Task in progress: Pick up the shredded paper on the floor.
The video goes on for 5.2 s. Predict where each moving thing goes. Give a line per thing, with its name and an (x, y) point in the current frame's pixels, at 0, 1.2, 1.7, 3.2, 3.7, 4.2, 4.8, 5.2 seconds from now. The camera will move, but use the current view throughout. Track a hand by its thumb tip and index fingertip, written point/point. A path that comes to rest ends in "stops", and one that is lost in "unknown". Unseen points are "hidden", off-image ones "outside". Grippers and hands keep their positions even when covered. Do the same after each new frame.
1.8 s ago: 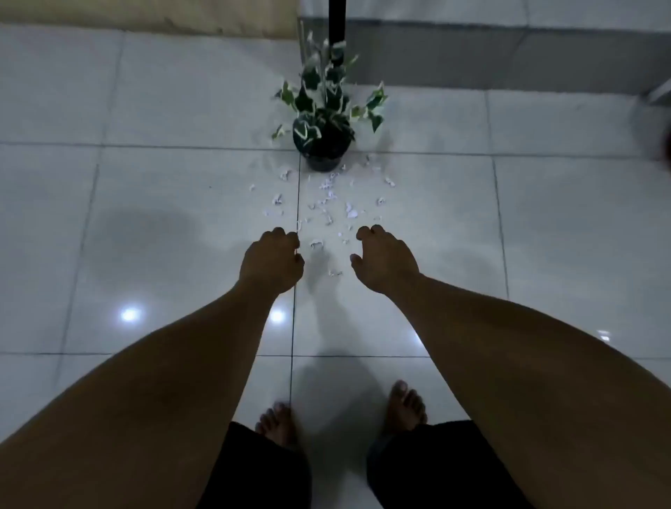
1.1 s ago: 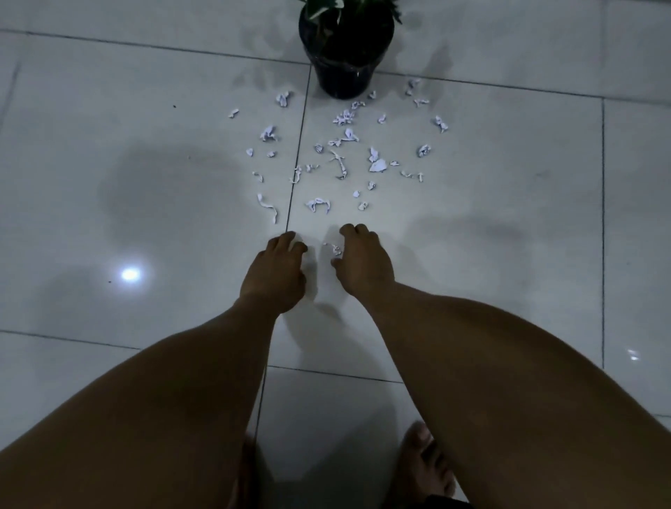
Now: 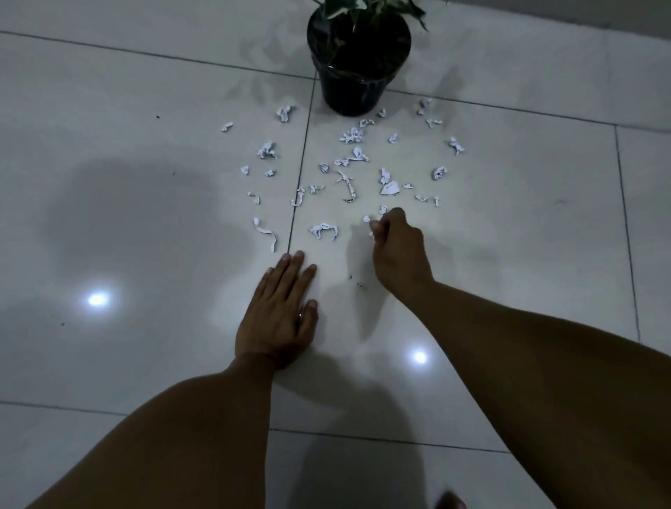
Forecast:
bunch of white paper shreds: (373, 233) (400, 219) (389, 215) hidden (339, 229) (347, 230) (351, 236) (359, 236)
arched white paper shred: (325, 229) (325, 229) (325, 229) (325, 229) (321, 229) (336, 219) hidden hidden
right hand: (378, 222)/(381, 231) (392, 216)/(386, 212) (389, 214)/(383, 211) (368, 218)/(352, 218) (323, 227)/(330, 219) (337, 224)/(343, 228) (358, 201)/(357, 236) (367, 226)/(352, 217)

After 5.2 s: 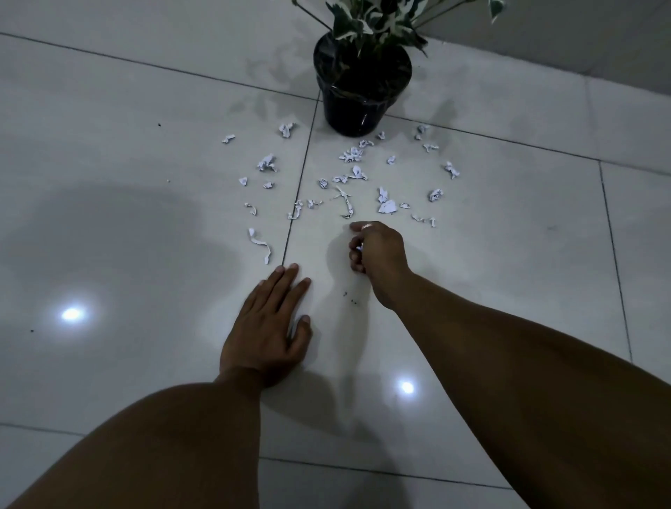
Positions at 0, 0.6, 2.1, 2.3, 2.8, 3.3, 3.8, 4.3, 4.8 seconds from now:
bunch of white paper shreds: (360, 247) (362, 251) hidden hidden hidden hidden hidden (466, 206) hidden
small crumpled paper ball: (435, 195) (435, 195) (435, 195) (435, 195) (435, 195) (435, 195) (437, 192) (467, 190) (441, 186)
left hand: (304, 318)/(303, 277) (304, 318)/(304, 278) (339, 284)/(336, 248) stops
right hand: (365, 242)/(350, 233) (366, 242)/(351, 233) (416, 214)/(418, 228) (423, 214)/(422, 227) (450, 218)/(444, 213) (448, 206)/(438, 209) (433, 190)/(440, 190) (467, 194)/(467, 195) (460, 189)/(455, 198)

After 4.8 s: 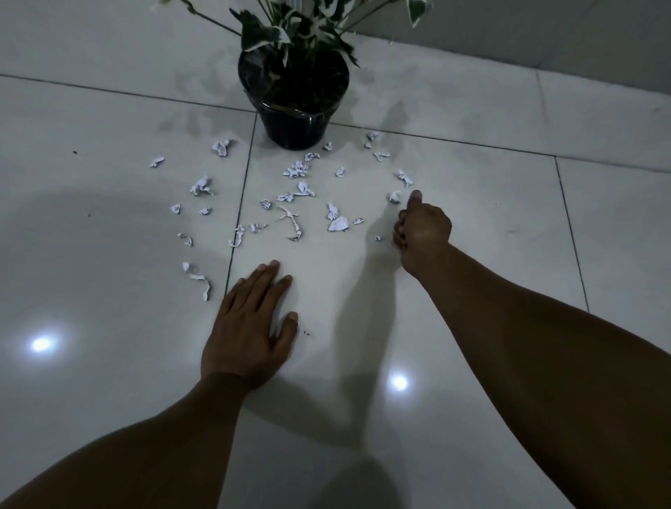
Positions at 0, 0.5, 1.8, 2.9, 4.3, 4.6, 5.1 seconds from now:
bunch of white paper shreds: hidden hidden hidden hidden hidden (372, 217) (365, 237)
flat white paper scrap: (339, 225) (339, 225) (339, 225) (339, 225) (364, 216) (373, 206) hidden
right hand: (413, 199)/(408, 210) (406, 174)/(407, 175) (415, 196)/(407, 201) (382, 224)/(381, 235) (366, 214)/(363, 224) (374, 220)/(359, 212) (370, 189)/(361, 215)

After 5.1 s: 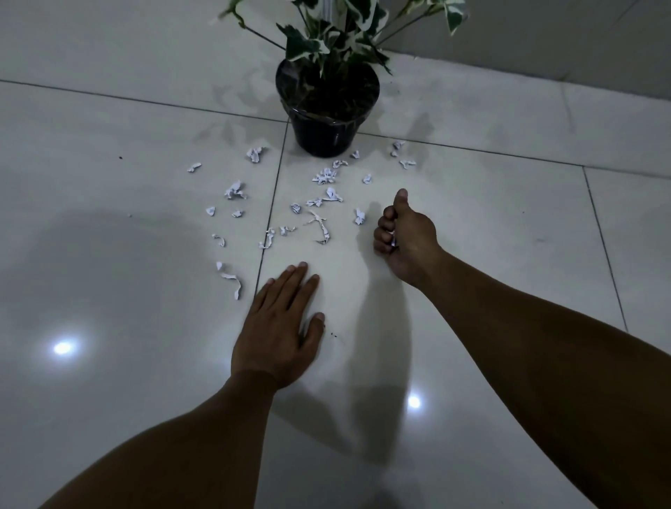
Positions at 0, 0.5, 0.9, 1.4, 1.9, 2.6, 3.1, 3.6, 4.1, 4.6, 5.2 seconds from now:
bunch of white paper shreds: (393, 240) (392, 233) (391, 227) (390, 220) (382, 223) hidden hidden hidden (384, 197) (383, 192) (382, 187)
left hand: (316, 314)/(311, 275) (316, 314)/(312, 275) (318, 314)/(312, 273) (316, 314)/(312, 274) (317, 314)/(312, 273) (317, 315)/(312, 273) (317, 314)/(313, 273) (319, 315)/(312, 281) (352, 292)/(348, 253) (373, 284)/(368, 254) (376, 285)/(371, 252)
right hand: (399, 194)/(390, 219) (396, 189)/(371, 215) (353, 220)/(358, 216) (384, 209)/(379, 206) (379, 191)/(373, 206) (409, 157)/(420, 156) (402, 174)/(400, 181) (407, 177)/(405, 192) (386, 190)/(377, 188) (388, 164)/(377, 174) (383, 163)/(378, 174)

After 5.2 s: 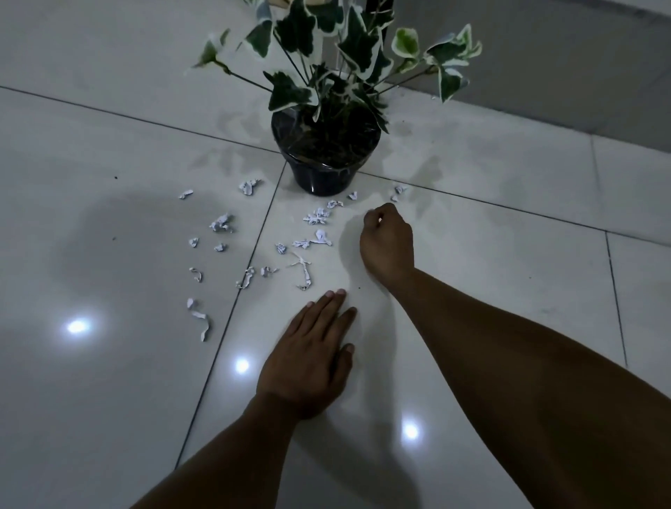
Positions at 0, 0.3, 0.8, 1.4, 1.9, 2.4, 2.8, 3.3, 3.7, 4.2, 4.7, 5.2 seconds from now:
bunch of white paper shreds: (371, 238) (372, 235) (380, 239) hidden hidden (386, 226) (378, 224) (376, 229) (374, 233) (371, 237) (359, 222) (348, 232)
right hand: (376, 211)/(371, 221) (367, 210)/(368, 222) (391, 201)/(371, 227) (408, 192)/(395, 208) (397, 195)/(399, 181) (376, 210)/(373, 210) (393, 180)/(380, 212) (351, 194)/(354, 191) (357, 192)/(351, 205) (379, 202)/(357, 216) (343, 207)/(341, 202) (307, 218)/(320, 219)

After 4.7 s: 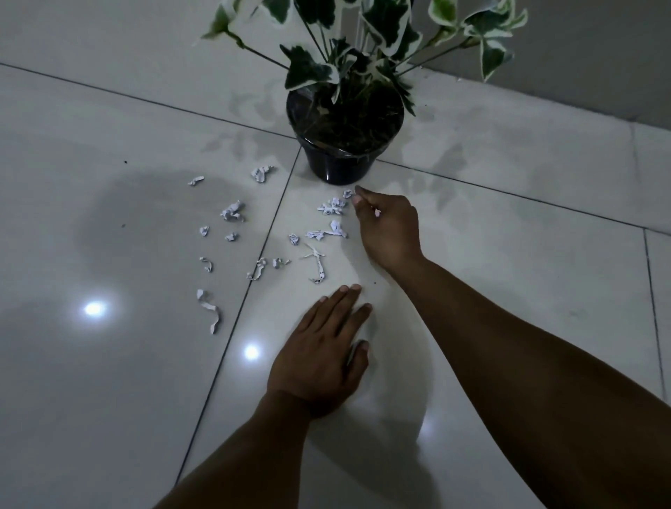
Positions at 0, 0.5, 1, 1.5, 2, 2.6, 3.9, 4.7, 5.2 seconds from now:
bunch of white paper shreds: (376, 213) (365, 223) (352, 234) (373, 268) hidden hidden hidden hidden (310, 243)
left hand: (365, 340)/(365, 301) (366, 340)/(365, 298) (366, 340)/(366, 302) (364, 341)/(365, 303) (303, 341)/(301, 312) (303, 340)/(302, 311) (301, 349)/(297, 309) stops
right hand: (360, 196)/(358, 191) (322, 207)/(335, 208) (357, 212)/(358, 242) (369, 208)/(369, 248) (317, 239)/(326, 256) (309, 231)/(317, 259) (309, 216)/(316, 226) (309, 194)/(299, 241) (287, 241)/(287, 237)

